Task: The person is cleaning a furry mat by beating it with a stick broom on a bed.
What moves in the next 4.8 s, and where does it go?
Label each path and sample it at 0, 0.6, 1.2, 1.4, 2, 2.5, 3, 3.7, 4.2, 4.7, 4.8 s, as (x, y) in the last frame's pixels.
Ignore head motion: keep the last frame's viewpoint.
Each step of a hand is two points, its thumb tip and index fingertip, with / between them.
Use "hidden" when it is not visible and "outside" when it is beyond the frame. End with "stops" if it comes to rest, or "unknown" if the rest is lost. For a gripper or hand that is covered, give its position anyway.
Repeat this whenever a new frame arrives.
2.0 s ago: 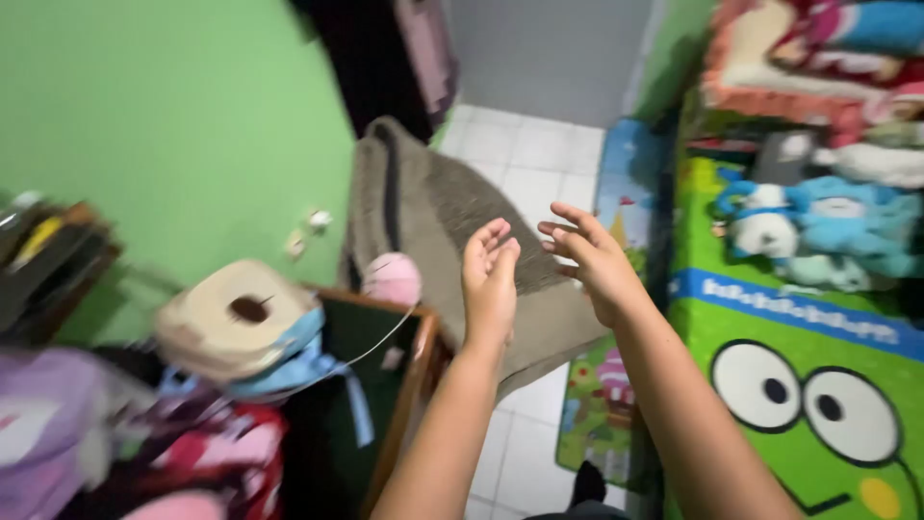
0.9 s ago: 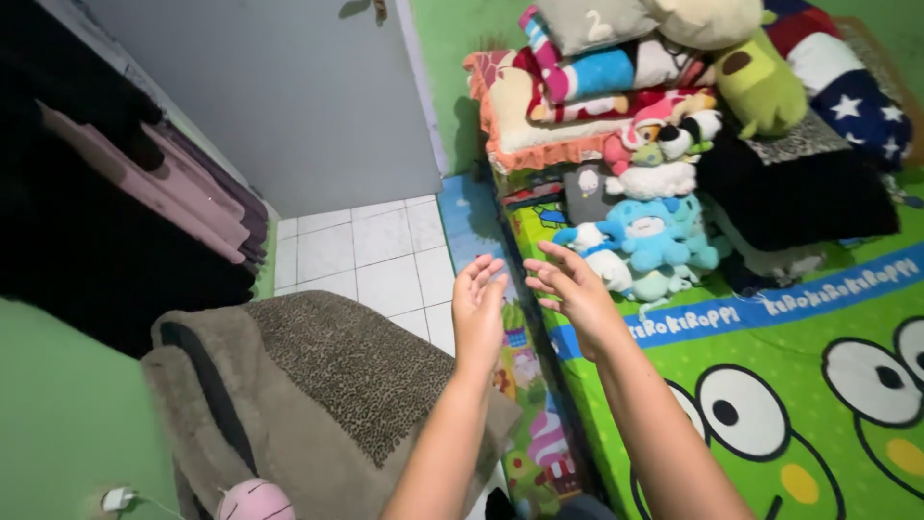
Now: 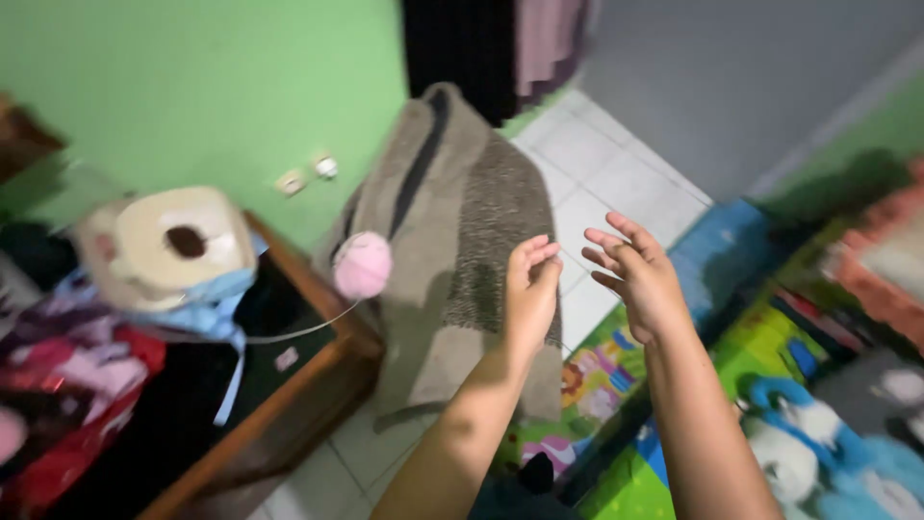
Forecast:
pink plush basketball: (362, 266) (362, 266) (362, 266) (362, 266) (366, 247) (448, 264) (570, 261) (887, 338) outside outside outside
left hand: (556, 263)/(545, 240) (418, 275)/(409, 260) (334, 239)/(329, 233) (323, 239)/(316, 233) (326, 235)/(319, 234) (394, 242)/(364, 246) (542, 229)/(541, 228) (898, 307)/(854, 290) outside outside outside
right hand: (610, 242)/(609, 219) (436, 246)/(437, 229) (346, 225)/(349, 218) (334, 231)/(340, 226) (337, 231)/(374, 232) (431, 243)/(438, 242) (591, 241)/(599, 235) outside outside outside outside

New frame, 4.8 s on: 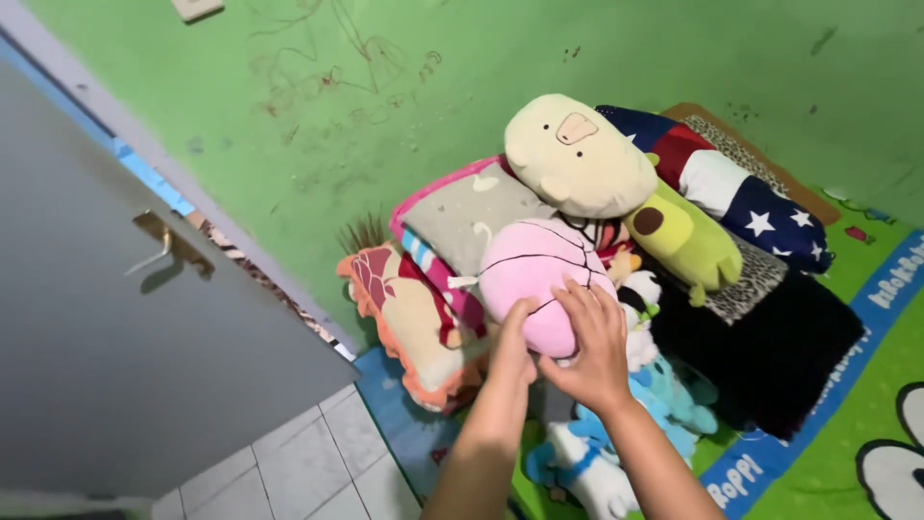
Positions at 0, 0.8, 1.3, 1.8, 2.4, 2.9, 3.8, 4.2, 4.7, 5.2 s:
pink plush basketball: (546, 283) (645, 168) (668, 99) (646, 107) (625, 115) (618, 92) (618, 92) (618, 92) hidden hidden
left hand: (536, 302)/(515, 289) (594, 173)/(581, 161) (600, 163)/(585, 130) (587, 190)/(575, 163) (586, 190)/(575, 161) (585, 186)/(572, 153) (535, 245)/(552, 237) (583, 388)/(613, 389) outside outside
right hand: (545, 354)/(556, 291) (687, 208)/(672, 201) (695, 126)/(704, 130) (667, 126)/(686, 141) (616, 152)/(622, 138) (617, 171)/(629, 155) (586, 267)/(619, 259) (609, 479)/(662, 496) outside outside

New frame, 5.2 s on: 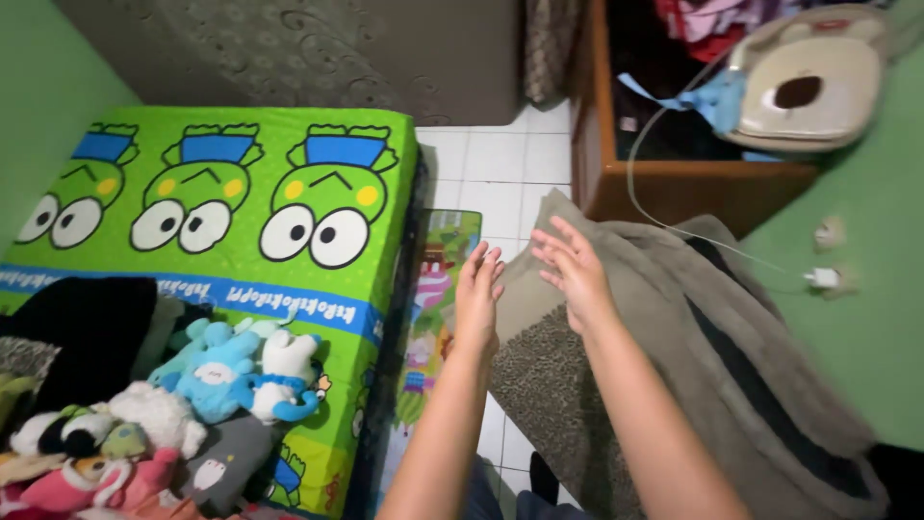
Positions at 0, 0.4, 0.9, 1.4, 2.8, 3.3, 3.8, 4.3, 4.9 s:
grey furry mat with leopard print: (679, 368) (679, 368) (679, 368) (679, 368) (662, 308) (660, 309) (641, 337) (626, 357) (603, 386)
left hand: (488, 257)/(484, 245) (586, 253)/(582, 239) (672, 264)/(669, 252) (737, 273)/(730, 261) (665, 305)/(662, 300) (659, 351)/(600, 332) (582, 384)/(549, 374) (572, 430)/(544, 417) (569, 443)/(541, 424)
right hand: (552, 250)/(554, 220) (657, 266)/(663, 244) (748, 271)/(753, 249) (786, 274)/(786, 253) (732, 333)/(749, 331) (656, 395)/(655, 390) (631, 463)/(621, 451) (734, 411)/(767, 430) (683, 495)/(679, 473)

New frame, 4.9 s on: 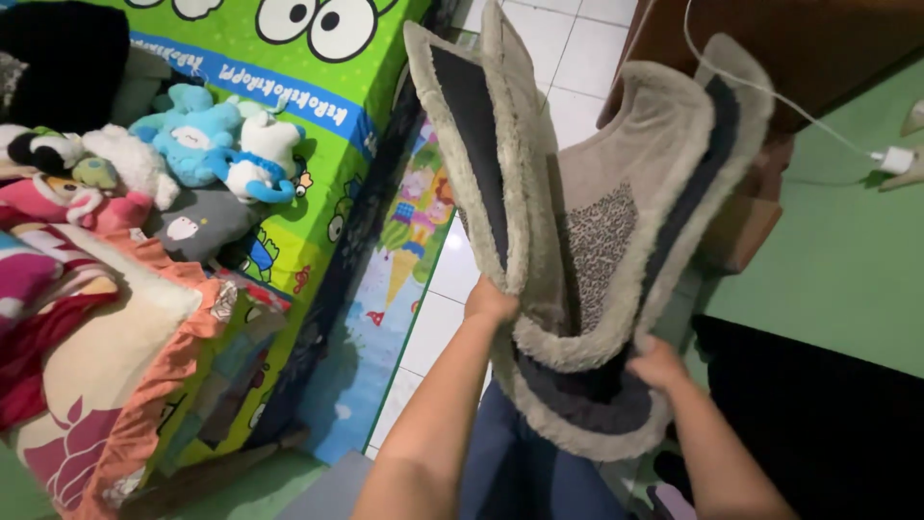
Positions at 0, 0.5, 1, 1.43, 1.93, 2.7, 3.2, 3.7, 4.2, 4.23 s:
grey furry mat with leopard print: (577, 253) (527, 267) (536, 256) (539, 257) (487, 269) (512, 131) outside outside outside outside
left hand: (515, 298)/(493, 277) (491, 319)/(480, 303) (492, 332)/(481, 323) (491, 333)/(483, 323) (487, 298)/(479, 282) (463, 103)/(470, 85) outside outside outside outside
right hand: (629, 365)/(633, 346) (600, 382)/(603, 352) (566, 295)/(589, 283) (599, 310)/(611, 306) (550, 355)/(550, 326) (616, 200)/(632, 163) unknown

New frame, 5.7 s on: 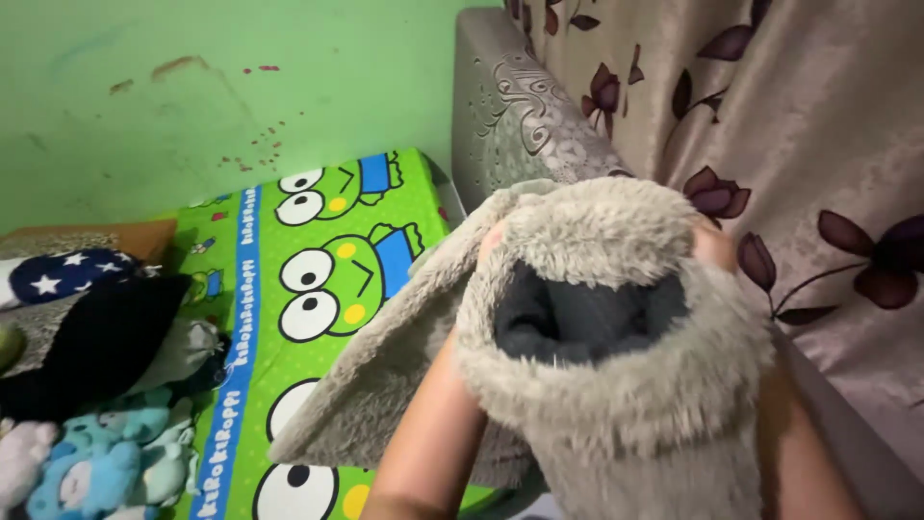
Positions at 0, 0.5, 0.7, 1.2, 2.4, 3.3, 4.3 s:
grey furry mat with leopard print: (577, 354) (525, 321) (509, 322) (503, 282) (539, 237) (539, 237) hidden
left hand: (513, 259)/(528, 255) (443, 259)/(462, 239) (439, 268)/(461, 254) (478, 231)/(475, 229) (413, 263)/(410, 253) outside outside
right hand: (652, 251)/(642, 253) (543, 221)/(530, 231) (524, 227)/(509, 240) (494, 235)/(490, 184) (438, 243)/(430, 217) outside outside

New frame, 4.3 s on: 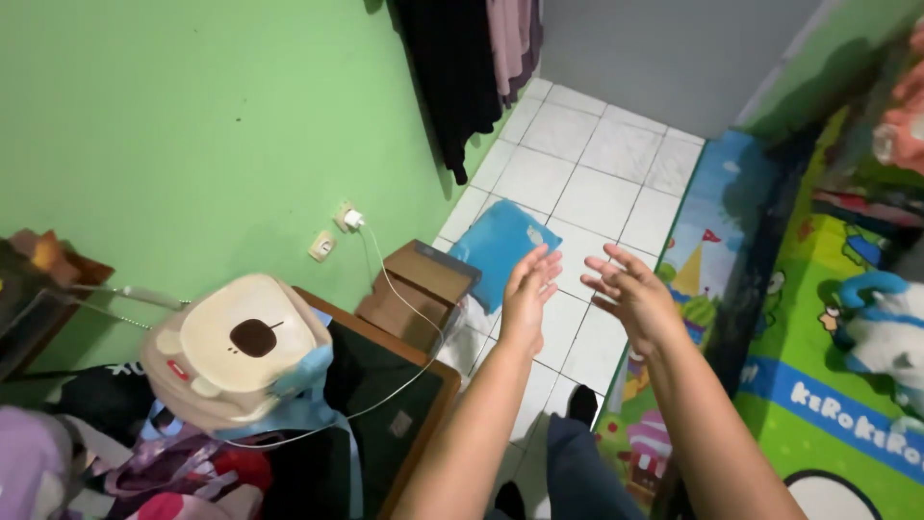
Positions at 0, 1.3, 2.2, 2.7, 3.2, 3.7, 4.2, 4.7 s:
small blue pillow: (501, 251) (501, 251) (472, 198) (541, 185) (568, 150) (631, 118) (792, 102) (881, 183)
left hand: (540, 267)/(544, 250) (496, 126)/(496, 131) (485, 176)/(468, 171) (537, 166)/(512, 138) (563, 114)/(553, 100) (616, 85)/(625, 92) (734, 77)/(754, 86) (896, 21)/(897, 76)
right hand: (608, 269)/(607, 248) (529, 131)/(524, 124) (502, 172)/(504, 180) (553, 137)/(552, 143) (599, 91)/(604, 96) (716, 94)/(731, 126) (869, 125)/(850, 130) (917, 61)/outside

